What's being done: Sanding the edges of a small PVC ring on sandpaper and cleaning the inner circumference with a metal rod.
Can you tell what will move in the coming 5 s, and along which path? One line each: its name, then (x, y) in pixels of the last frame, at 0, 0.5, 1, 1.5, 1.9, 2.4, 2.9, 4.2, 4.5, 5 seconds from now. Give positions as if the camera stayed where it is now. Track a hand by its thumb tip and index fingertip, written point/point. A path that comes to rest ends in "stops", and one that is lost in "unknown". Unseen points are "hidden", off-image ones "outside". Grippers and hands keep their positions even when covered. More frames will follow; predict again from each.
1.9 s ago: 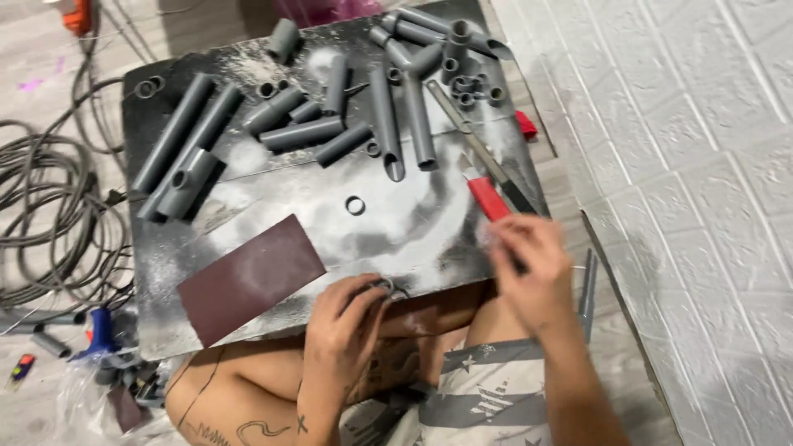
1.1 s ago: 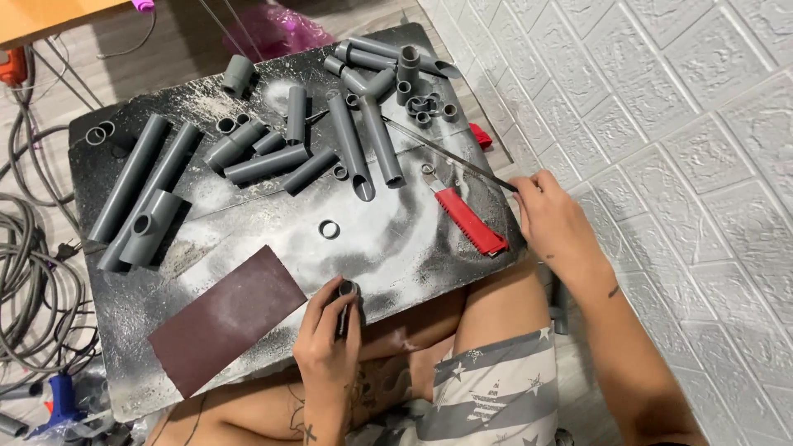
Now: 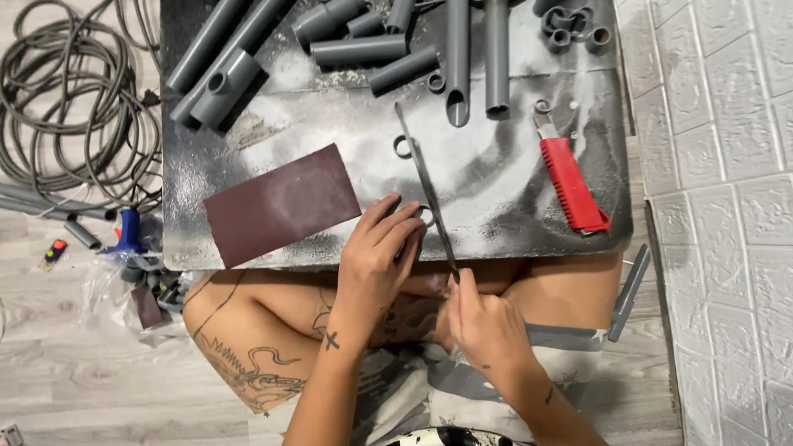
hacksaw blade with black handle: (431, 201) (426, 198) (441, 196) (502, 189) (448, 194) (451, 195) (446, 197) (424, 202) stops
small grey PVC pipe fitting: (413, 229) (418, 244) (425, 242) (420, 229) (416, 238) (409, 253) (411, 233) stops
left hand: (415, 233)/(417, 220) (436, 252)/(427, 231) (447, 249)/(434, 227) (427, 231)/(425, 227) (431, 237)/(423, 215) (425, 271)/(424, 238) (419, 235)/(418, 204) (420, 233)/(419, 231) stops
right hand: (457, 292)/(462, 286) (458, 291)/(458, 279) (461, 287)/(456, 288) (490, 281)/(490, 277) (465, 287)/(460, 274) (450, 305)/(448, 292) (453, 303)/(460, 279) (445, 294)/(442, 275) stops

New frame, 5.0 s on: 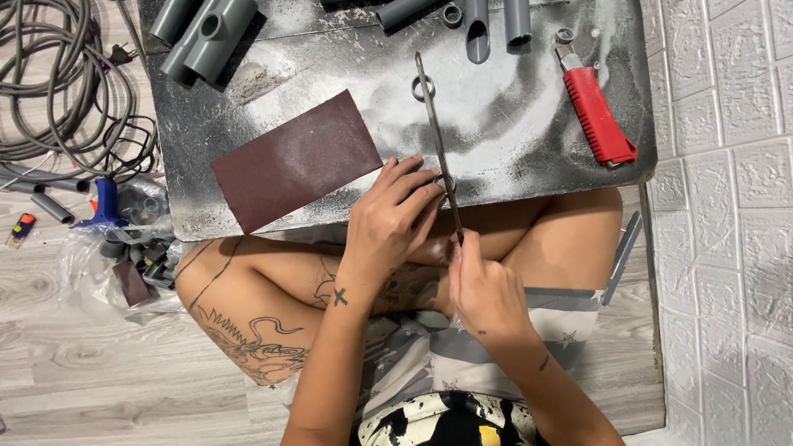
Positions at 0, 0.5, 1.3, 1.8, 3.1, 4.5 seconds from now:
hacksaw blade with black handle: (441, 155) (443, 154) (456, 205) (466, 236) (474, 238) (461, 224)
right hand: (461, 253)/(459, 237) (461, 256)/(458, 242) (473, 297)/(477, 289) (482, 319)/(480, 306) (486, 326)/(483, 314) (479, 312)/(482, 300)

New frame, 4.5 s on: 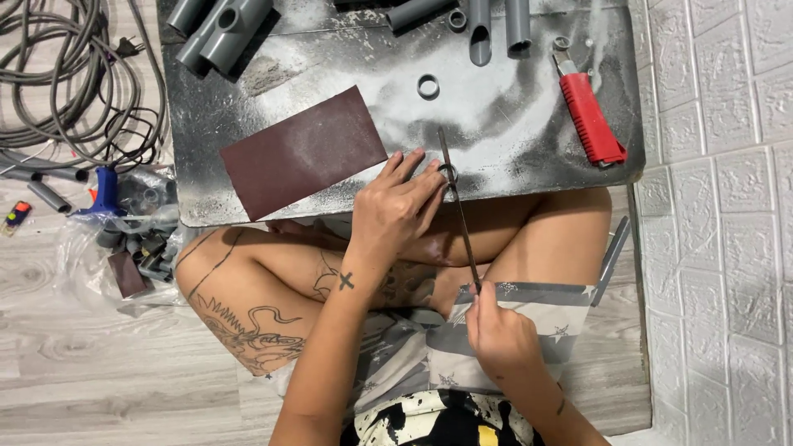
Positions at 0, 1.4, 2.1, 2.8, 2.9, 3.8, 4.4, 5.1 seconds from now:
hacksaw blade with black handle: (462, 219) (452, 211) (452, 214) (470, 229) (468, 221) (483, 244) (487, 246) (469, 215)
right hand: (479, 304)/(482, 292) (480, 296)/(487, 277) (481, 297)/(483, 283) (504, 305)/(505, 293) (504, 298)/(503, 286) (516, 329)/(519, 317) (524, 329)/(526, 320) (497, 293)/(496, 277)

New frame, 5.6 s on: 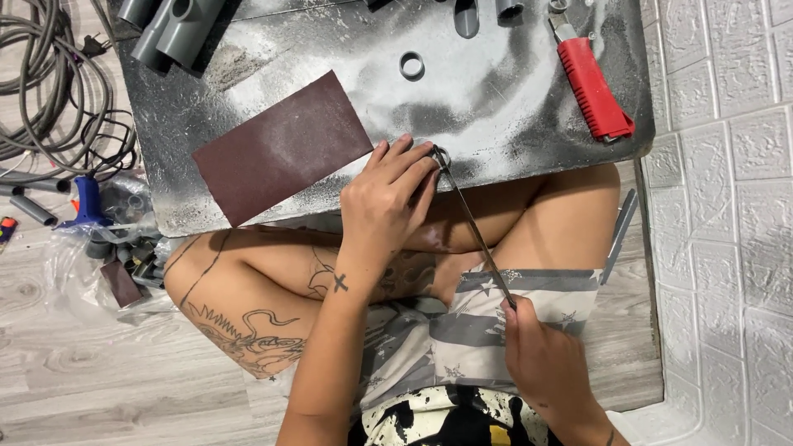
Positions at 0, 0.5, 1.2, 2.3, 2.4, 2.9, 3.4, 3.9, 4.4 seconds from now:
right hand: (509, 314)/(512, 309) (509, 323)/(515, 317) (505, 320)/(511, 319) (511, 321)/(519, 320) (509, 328)/(517, 326) (516, 321)/(523, 323) stops

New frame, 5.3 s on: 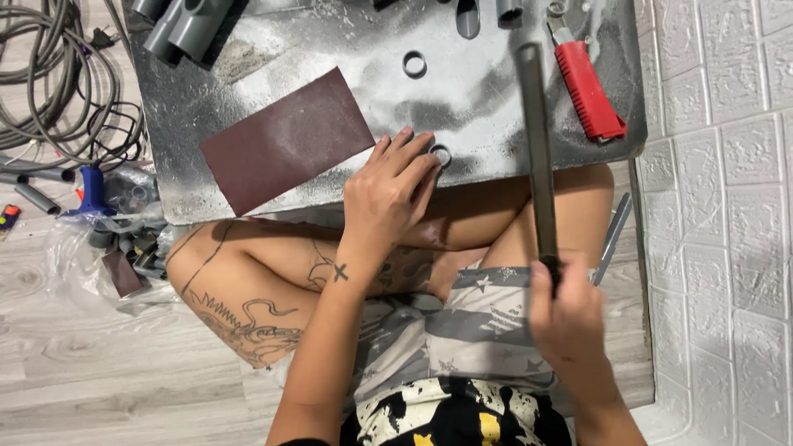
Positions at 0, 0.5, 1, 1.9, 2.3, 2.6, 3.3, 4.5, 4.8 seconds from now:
hacksaw blade with black handle: (540, 173) (439, 125) (435, 118) (430, 112) (430, 110) (431, 111) stops
left hand: (431, 163)/(430, 159) (434, 164)/(436, 160) (433, 164)/(435, 160) (432, 164)/(434, 161) (431, 164)/(433, 160) (431, 163)/(433, 160) (433, 161)/(434, 164) (439, 162)/(439, 131) (439, 161)/(438, 133)
right hand: (537, 269)/(540, 265) (459, 218)/(465, 220) (453, 208)/(458, 215) (452, 203)/(458, 209) (451, 205)/(458, 199) (450, 205)/(459, 197) stops

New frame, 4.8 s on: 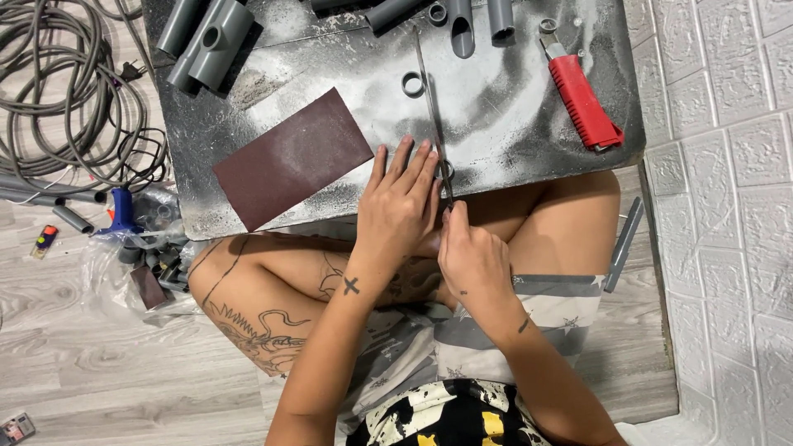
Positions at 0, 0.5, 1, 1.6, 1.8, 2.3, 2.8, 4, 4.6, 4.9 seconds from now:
hacksaw blade with black handle: (435, 126) (434, 127) (437, 125) (435, 128) (436, 127) (437, 135) (466, 142) (437, 139) (453, 168) (447, 170)
right hand: (449, 220)/(458, 204) (446, 221)/(458, 203) (446, 220)/(459, 204) (447, 221)/(456, 213) (448, 223)/(455, 215) (450, 227)/(453, 220) (467, 242)/(470, 236) (453, 234)/(460, 222) (467, 255)/(473, 247) (464, 258)/(468, 258)

